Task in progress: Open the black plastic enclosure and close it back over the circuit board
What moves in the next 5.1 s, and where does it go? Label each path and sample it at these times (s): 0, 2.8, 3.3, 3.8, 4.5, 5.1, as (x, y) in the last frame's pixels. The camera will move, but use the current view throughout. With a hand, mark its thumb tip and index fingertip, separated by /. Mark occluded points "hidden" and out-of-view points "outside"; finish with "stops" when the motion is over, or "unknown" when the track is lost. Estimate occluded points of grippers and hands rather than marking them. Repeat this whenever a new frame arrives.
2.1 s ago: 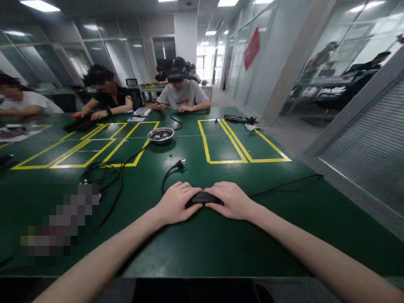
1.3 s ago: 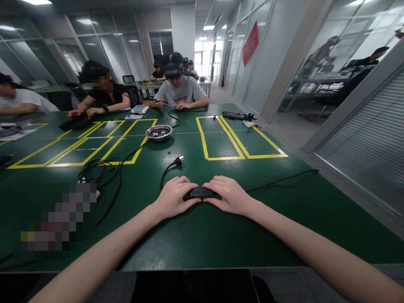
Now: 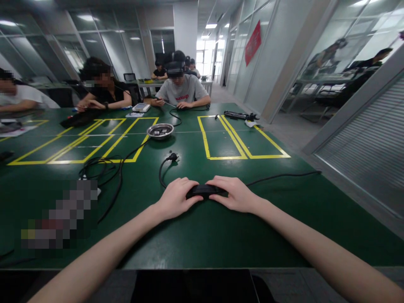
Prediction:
black plastic enclosure cover: (203, 189) (270, 156) (269, 155) (270, 154) (238, 174) (196, 202)
black plastic enclosure base: (203, 194) (269, 161) (269, 160) (270, 157) (248, 177) (206, 214)
circuit board with power cord: hidden (270, 156) (272, 155) (274, 153) (243, 177) (205, 205)
left hand: (202, 199)/(199, 190) (195, 193)/(200, 189) (195, 194)/(199, 190) (195, 195)/(199, 191) (195, 195)/(199, 193) (205, 219)/(204, 198)
right hand: (209, 197)/(204, 188) (276, 155)/(277, 153) (269, 153)/(273, 152) (266, 155)/(275, 150) unknown

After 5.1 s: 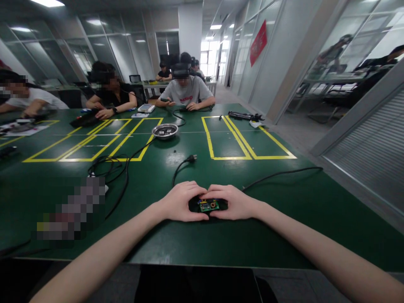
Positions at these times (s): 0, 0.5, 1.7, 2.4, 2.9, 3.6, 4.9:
black plastic enclosure cover: (199, 200) (202, 180) stops
black plastic enclosure base: (211, 211) (209, 202) stops
circuit board with power cord: (209, 205) (213, 189) (205, 190) (205, 187) (208, 195) (207, 201) (208, 198)
left hand: (208, 217)/(208, 197) (205, 205)/(207, 185) (203, 194)/(207, 183) (192, 188)/(190, 189) (191, 185)/(180, 195) (193, 190)/(180, 200) (195, 189)/(185, 199)
right hand: (211, 216)/(199, 201) (221, 192)/(215, 186) (211, 188)/(212, 192) (219, 181)/(227, 191) (222, 185)/(230, 196) (219, 192)/(229, 202) (215, 189)/(220, 196)

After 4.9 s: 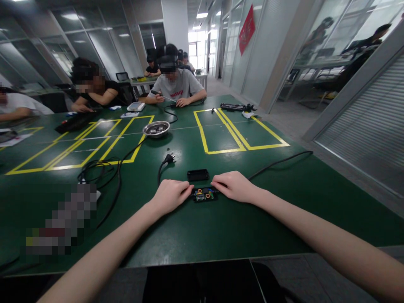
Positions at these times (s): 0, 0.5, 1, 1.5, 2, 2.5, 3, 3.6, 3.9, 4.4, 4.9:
black plastic enclosure cover: (198, 175) (201, 175) (201, 180) (200, 185) (200, 185) (200, 189) stops
left hand: (191, 186)/(183, 196) (196, 187)/(195, 171) (200, 201)/(200, 174) (202, 203)/(203, 179) (201, 203)/(200, 185) (200, 202)/(199, 185) (200, 202)/(200, 187) (201, 197)/(197, 190) (202, 193)/(198, 185) stops
right hand: (212, 184)/(217, 190) (210, 181)/(209, 178) (210, 183)/(202, 173) (211, 186)/(203, 181) (212, 188)/(209, 187) (211, 186)/(218, 188) (208, 196)/(205, 194) (211, 198)/(205, 189) (206, 191)/(200, 184) (205, 194)/(201, 184) (206, 194)/(198, 187)

